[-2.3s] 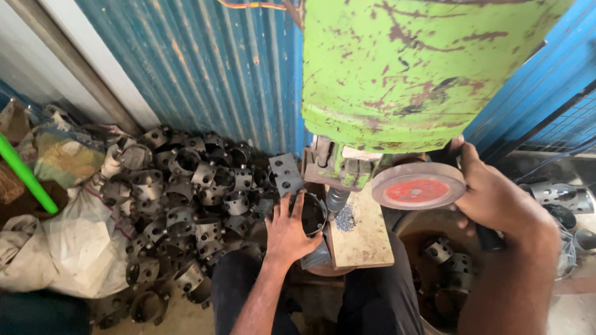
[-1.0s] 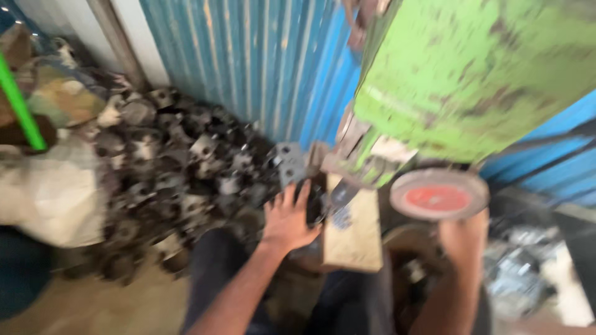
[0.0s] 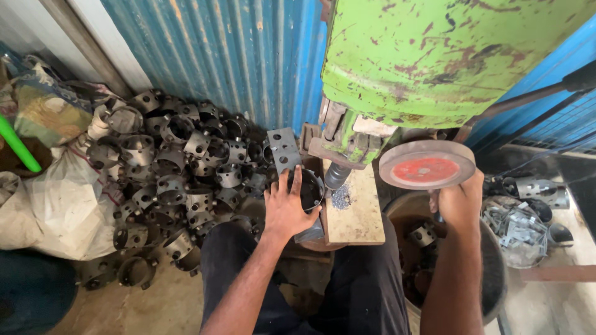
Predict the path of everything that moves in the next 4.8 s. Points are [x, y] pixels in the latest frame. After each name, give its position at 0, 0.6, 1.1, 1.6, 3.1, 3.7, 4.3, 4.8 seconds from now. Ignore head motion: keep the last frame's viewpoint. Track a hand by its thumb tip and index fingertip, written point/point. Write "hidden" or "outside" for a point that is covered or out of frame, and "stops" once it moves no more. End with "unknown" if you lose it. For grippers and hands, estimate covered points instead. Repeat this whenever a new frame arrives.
left hand: [317, 209]/[296, 165] [317, 210]/[295, 167] [317, 211]/[294, 168] [316, 213]/[296, 167] [313, 212]/[298, 167] [313, 213]/[297, 167] [312, 205]/[274, 175] [310, 215]/[297, 167]
right hand: [444, 169]/[428, 170] [443, 171]/[429, 170] [442, 167]/[427, 164] [442, 166]/[428, 161] [437, 172]/[429, 174] [437, 172]/[426, 173] [469, 159]/[460, 141] [446, 148]/[452, 145]

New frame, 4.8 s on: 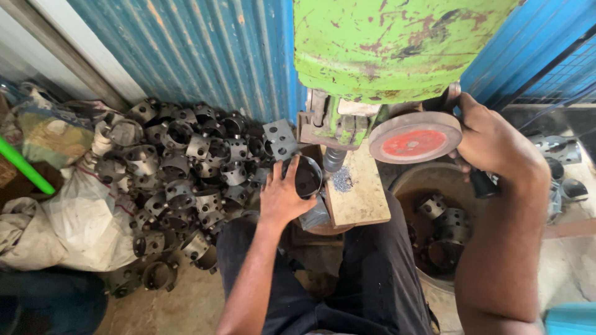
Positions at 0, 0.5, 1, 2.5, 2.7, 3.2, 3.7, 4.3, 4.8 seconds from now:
right hand: [437, 113]/[444, 109] [439, 128]/[446, 113] [429, 128]/[428, 115] [425, 133]/[439, 99] [426, 135]/[438, 101] [427, 135]/[442, 101] [430, 138]/[445, 96] [427, 134]/[444, 97] [424, 133]/[442, 99]

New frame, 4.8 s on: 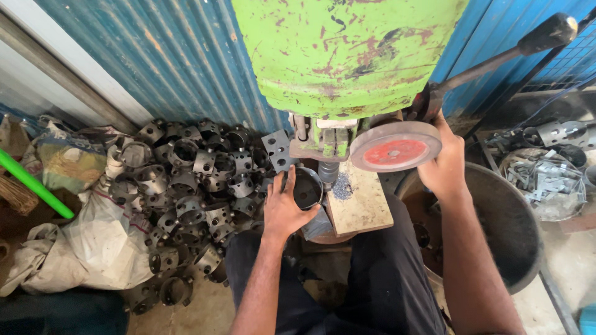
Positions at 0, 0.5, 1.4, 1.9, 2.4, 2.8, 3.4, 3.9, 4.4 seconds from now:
drill press feed lever with black grips: [433, 101] [436, 98] [441, 97] [442, 96] [437, 100] [439, 95] [441, 95] [442, 97] [446, 98]
right hand: [414, 135]/[429, 100] [448, 144]/[439, 125] [448, 140]/[442, 114] [443, 141]/[441, 119] [424, 148]/[419, 132] [429, 145]/[427, 119] [426, 144]/[418, 125] [428, 152]/[420, 135] [432, 151]/[422, 138]

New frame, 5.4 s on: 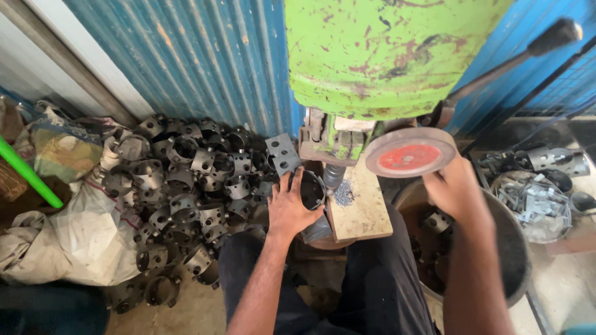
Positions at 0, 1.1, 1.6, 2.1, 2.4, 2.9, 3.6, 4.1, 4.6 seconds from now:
left hand: [321, 209]/[299, 166] [319, 209]/[301, 164] [319, 213]/[298, 169] [317, 209]/[281, 176] [320, 214]/[303, 168] stops
right hand: [428, 166]/[428, 140] [458, 163]/[449, 128] [457, 154]/[450, 157] [458, 153]/[454, 157] [457, 154]/[452, 153] [457, 159]/[448, 139] [435, 159]/[429, 149] [462, 160]/[450, 128] [454, 160]/[440, 136]

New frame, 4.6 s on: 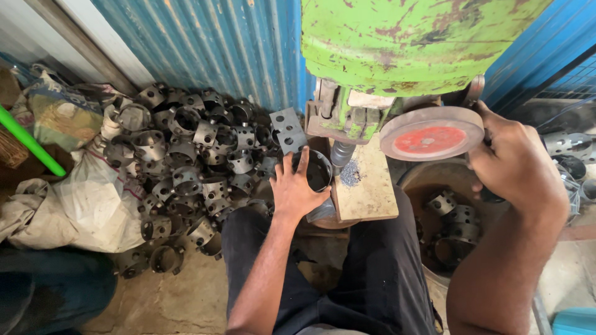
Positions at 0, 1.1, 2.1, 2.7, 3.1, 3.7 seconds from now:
right hand: [476, 144]/[462, 117] [456, 143]/[446, 136] [449, 139]/[445, 132] [444, 145]/[438, 133] [444, 146]/[437, 133] [443, 143]/[435, 121]

